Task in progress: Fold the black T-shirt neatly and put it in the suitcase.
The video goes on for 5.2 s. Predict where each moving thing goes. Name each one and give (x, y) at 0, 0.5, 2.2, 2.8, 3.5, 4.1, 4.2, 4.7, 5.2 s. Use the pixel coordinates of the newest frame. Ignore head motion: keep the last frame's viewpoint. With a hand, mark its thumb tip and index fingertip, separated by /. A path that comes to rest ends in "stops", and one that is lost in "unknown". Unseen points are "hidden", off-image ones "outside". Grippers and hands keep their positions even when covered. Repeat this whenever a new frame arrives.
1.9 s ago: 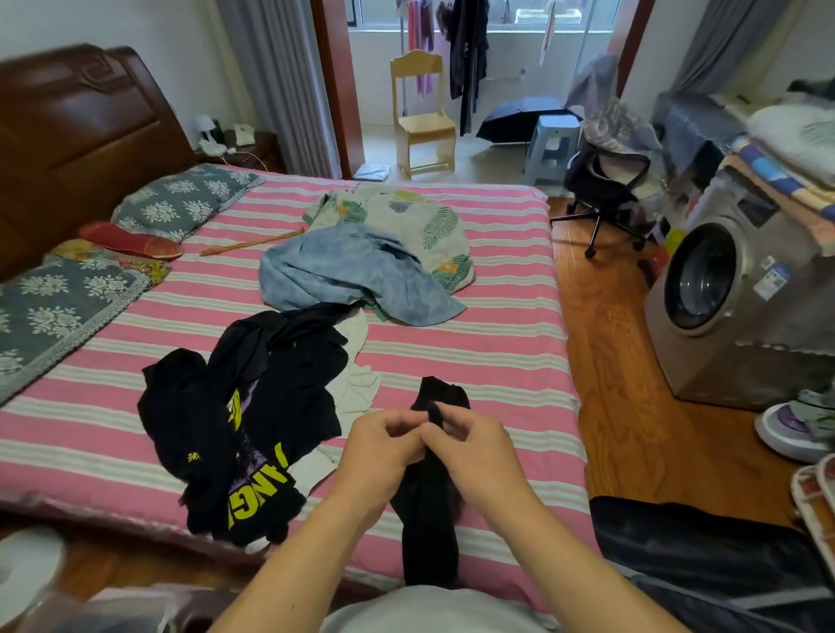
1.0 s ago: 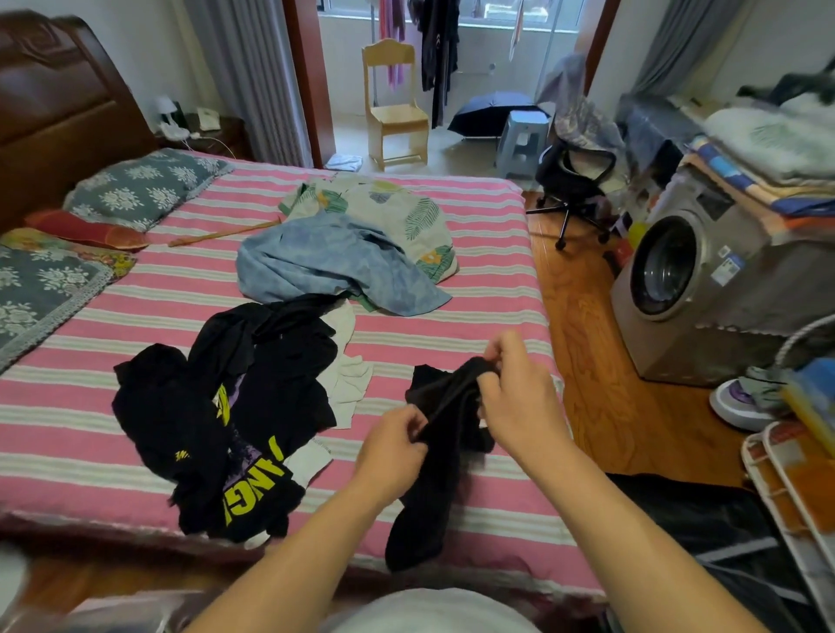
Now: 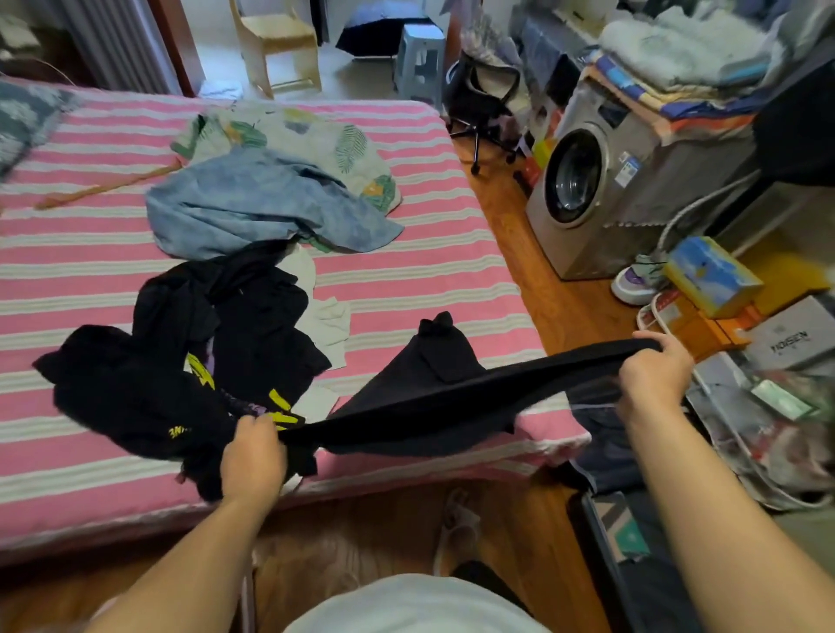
black T-shirt with small chest logo: (437, 398) (429, 414) (441, 252) (427, 13) (401, 319) (411, 347) (415, 354) (425, 379) (411, 330)
left hand: (269, 442)/(268, 437) (280, 446)/(291, 452) (267, 165)/(262, 151) outside (323, 406)/(326, 405) (319, 413)/(321, 399) (318, 420)/(323, 406) (351, 415)/(343, 404) (401, 320)/(395, 305)
right hand: (644, 374)/(628, 336) (618, 382)/(598, 350) (567, 140)/(555, 141) outside (507, 375)/(501, 377) (515, 384)/(508, 371) (522, 387)/(511, 375) (507, 388)/(505, 381) (471, 283)/(473, 273)

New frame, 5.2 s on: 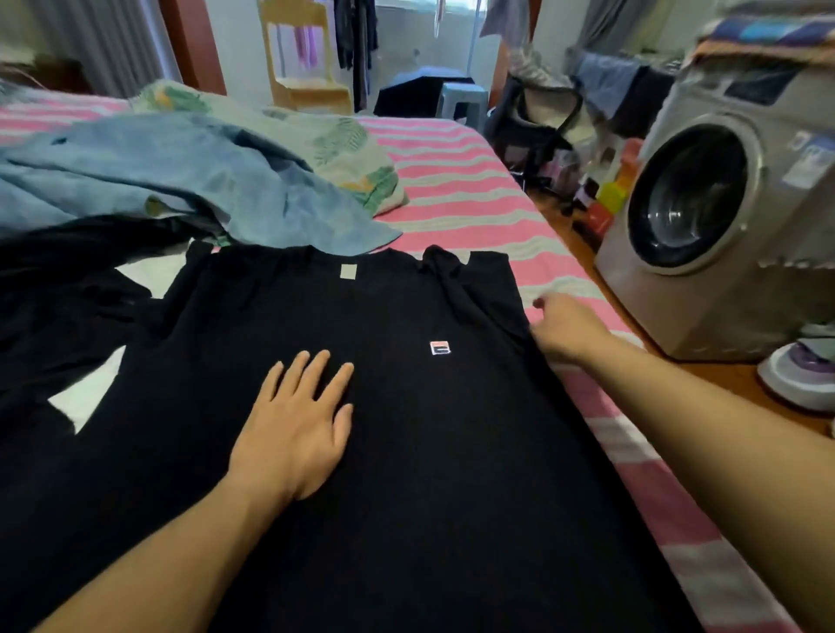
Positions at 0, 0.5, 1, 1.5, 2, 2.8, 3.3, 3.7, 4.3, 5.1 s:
black T-shirt with small chest logo: (378, 431) (379, 402) (375, 405) (371, 406) (363, 411) (382, 470) (390, 520) outside (210, 622) outside
left hand: (348, 403)/(345, 363) (345, 404)/(349, 364) (347, 401)/(350, 362) (346, 401)/(349, 361) (350, 395)/(354, 356) (377, 374)/(374, 356) (415, 373)/(418, 375) (316, 266)/(335, 251) outside outside
right hand: (533, 324)/(538, 306) (545, 237)/(547, 249) (498, 284)/(550, 261) (596, 325)/(616, 323) (467, 241)/(471, 242) (554, 521)/(560, 461) (604, 589)/(633, 580) outside outside outside

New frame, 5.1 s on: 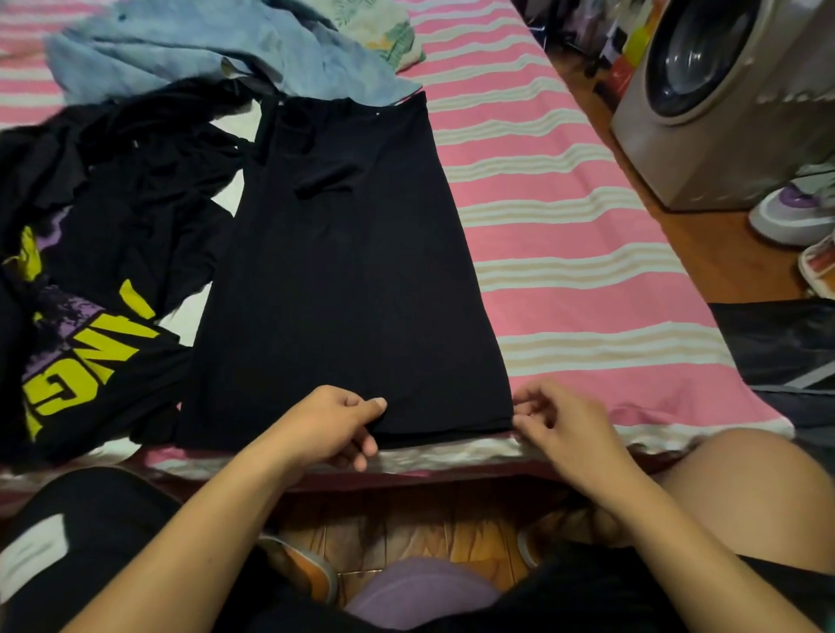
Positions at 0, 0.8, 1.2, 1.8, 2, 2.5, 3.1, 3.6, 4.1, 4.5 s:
black T-shirt with small chest logo: (350, 268) (354, 268) (353, 273) (353, 239) (358, 212) (363, 211) (359, 206) (354, 200) (346, 208) (352, 197)
left hand: (385, 400)/(376, 426) (378, 402)/(369, 440) (380, 418)/(366, 446) (308, 165)/(296, 181) (326, 136)/(314, 130) (301, 149)/(292, 151) (288, 145)/(283, 150) (282, 141)/(282, 145) (276, 144)/(280, 135) (276, 142)/(282, 125)
right hand: (518, 416)/(512, 406) (527, 439)/(539, 454) (535, 449)/(538, 446) (440, 182)/(436, 188) (418, 150)/(411, 151) (406, 143)/(400, 120) (423, 113)/(423, 119) (319, 158)/(326, 156) (340, 202)/(327, 191) (314, 198)/(305, 173)

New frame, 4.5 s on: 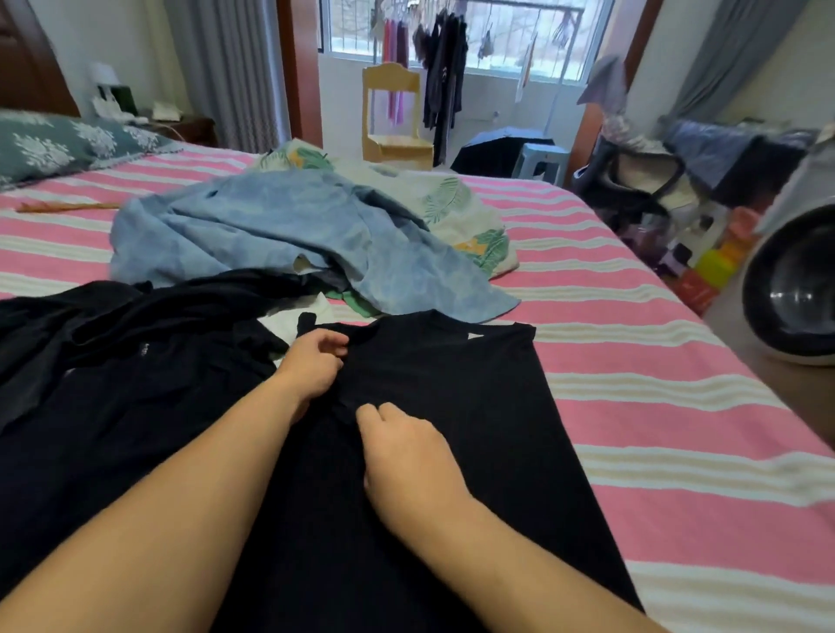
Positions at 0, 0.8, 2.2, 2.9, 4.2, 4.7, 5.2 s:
black T-shirt with small chest logo: (431, 476) (444, 466) (394, 482) (384, 529) (353, 572) (423, 623) (415, 617)
left hand: (335, 363)/(349, 342) (509, 358)/(505, 345) (306, 353)/(292, 362) (207, 418)/(187, 453) (165, 484)/(139, 435) (201, 503)/(204, 471) (260, 626)/(265, 584)
right hand: (374, 486)/(369, 446) (543, 456)/(564, 457) (424, 439)/(448, 397) (422, 440)/(445, 401) (210, 344)/(182, 345) (528, 471)/(538, 447) (451, 430)/(457, 438)

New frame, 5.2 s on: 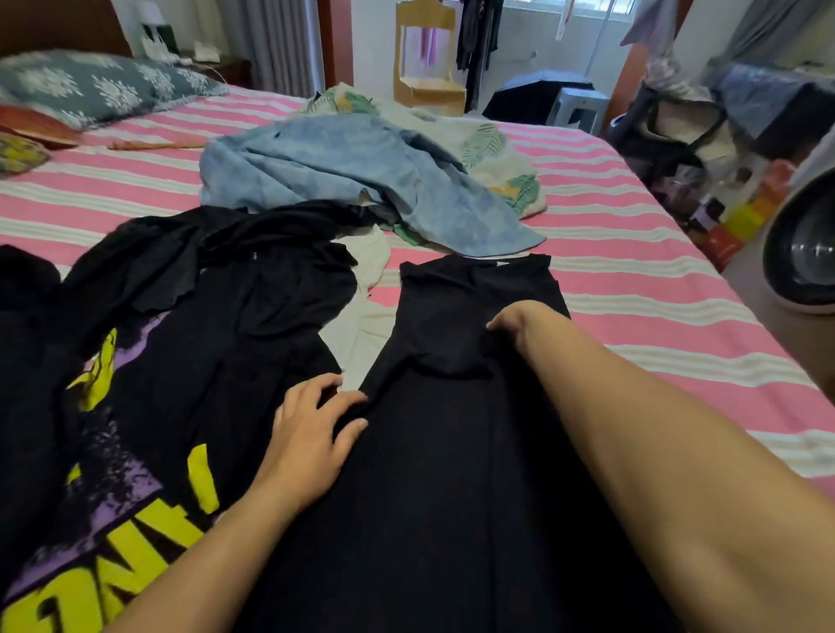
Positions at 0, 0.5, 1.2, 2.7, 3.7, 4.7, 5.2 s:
black T-shirt with small chest logo: (457, 437) (469, 451) (507, 548) (612, 547) (633, 607) (542, 434) (524, 387)
left hand: (362, 422)/(362, 402) (341, 408)/(336, 413) outside outside outside (529, 398)/(513, 363) (513, 281)/(511, 272)
right hand: (485, 327)/(488, 334) (479, 332)/(480, 336) (528, 269)/(518, 252) (728, 548)/(704, 523) outside (672, 342)/(673, 355) (628, 318)/(634, 311)

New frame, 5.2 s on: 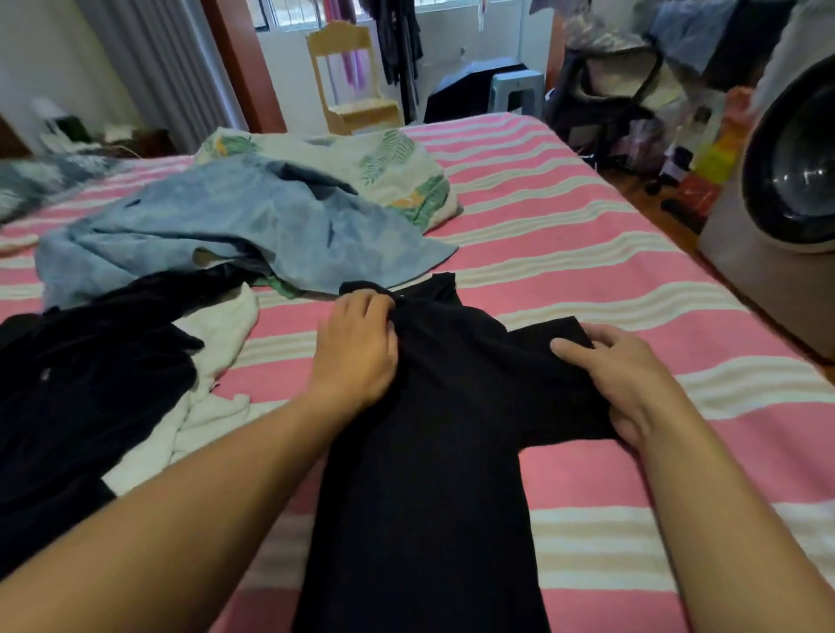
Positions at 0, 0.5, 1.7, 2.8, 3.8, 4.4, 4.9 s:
black T-shirt with small chest logo: (424, 476) (422, 450) (422, 450) (434, 432) stops
left hand: (385, 327)/(388, 313) (381, 282)/(380, 267) (356, 369)/(330, 323) (334, 306)/(335, 322) (363, 290)/(353, 305) (350, 293)/(355, 297) (369, 292)/(363, 293)
right hand: (546, 345)/(557, 330) (572, 324)/(561, 318) (437, 316)/(440, 284) (454, 287)/(446, 293) (421, 293)/(435, 261) (445, 292)/(439, 293) (441, 290)/(438, 296)

